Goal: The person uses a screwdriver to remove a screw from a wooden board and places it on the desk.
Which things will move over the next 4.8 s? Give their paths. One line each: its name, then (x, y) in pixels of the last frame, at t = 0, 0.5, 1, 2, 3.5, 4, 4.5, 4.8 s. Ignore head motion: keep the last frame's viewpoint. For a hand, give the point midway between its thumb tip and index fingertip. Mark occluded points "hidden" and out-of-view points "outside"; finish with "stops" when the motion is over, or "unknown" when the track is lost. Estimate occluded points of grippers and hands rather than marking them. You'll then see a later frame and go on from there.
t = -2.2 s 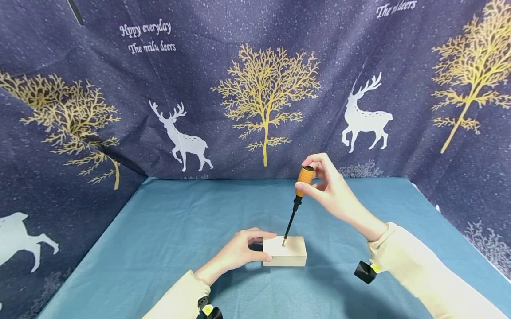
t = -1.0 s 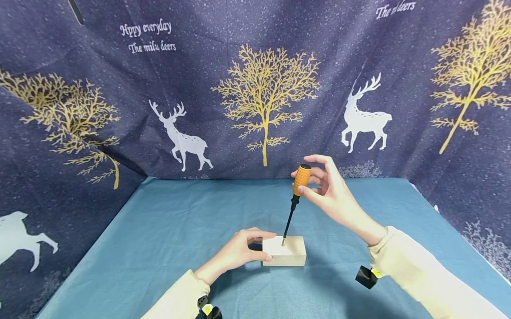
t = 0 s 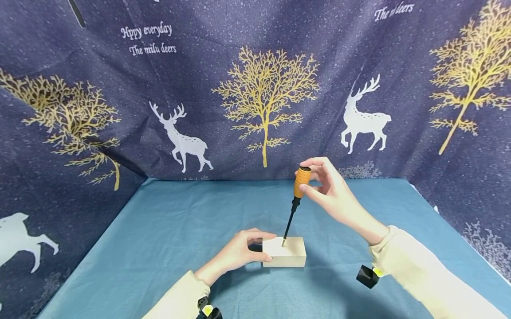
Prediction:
orange-handled screwdriver: (297, 198) (299, 198) (302, 194) (324, 206) (341, 229) (338, 240) stops
left hand: (273, 247) (273, 248) (273, 247) (273, 248) (277, 241) (278, 239) (284, 238) (286, 241)
right hand: (301, 175) (301, 176) (305, 171) (333, 194) (349, 232) (346, 247) (344, 255) (345, 256)

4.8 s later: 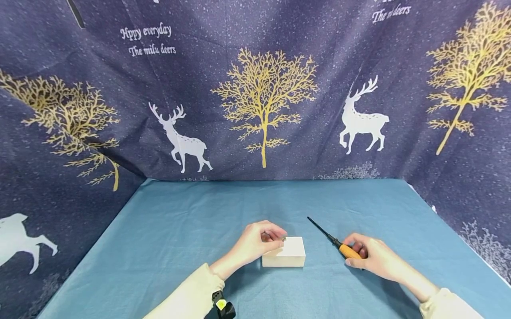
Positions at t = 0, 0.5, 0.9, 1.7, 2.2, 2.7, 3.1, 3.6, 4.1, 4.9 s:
left hand: (285, 241) (285, 243) (285, 243) (284, 241) (283, 240) (277, 236) (257, 232) (247, 240) (239, 243) unknown
right hand: (344, 255) (342, 257) (343, 257) (342, 257) (342, 257) (341, 256) (343, 251) (346, 242) (347, 242) unknown

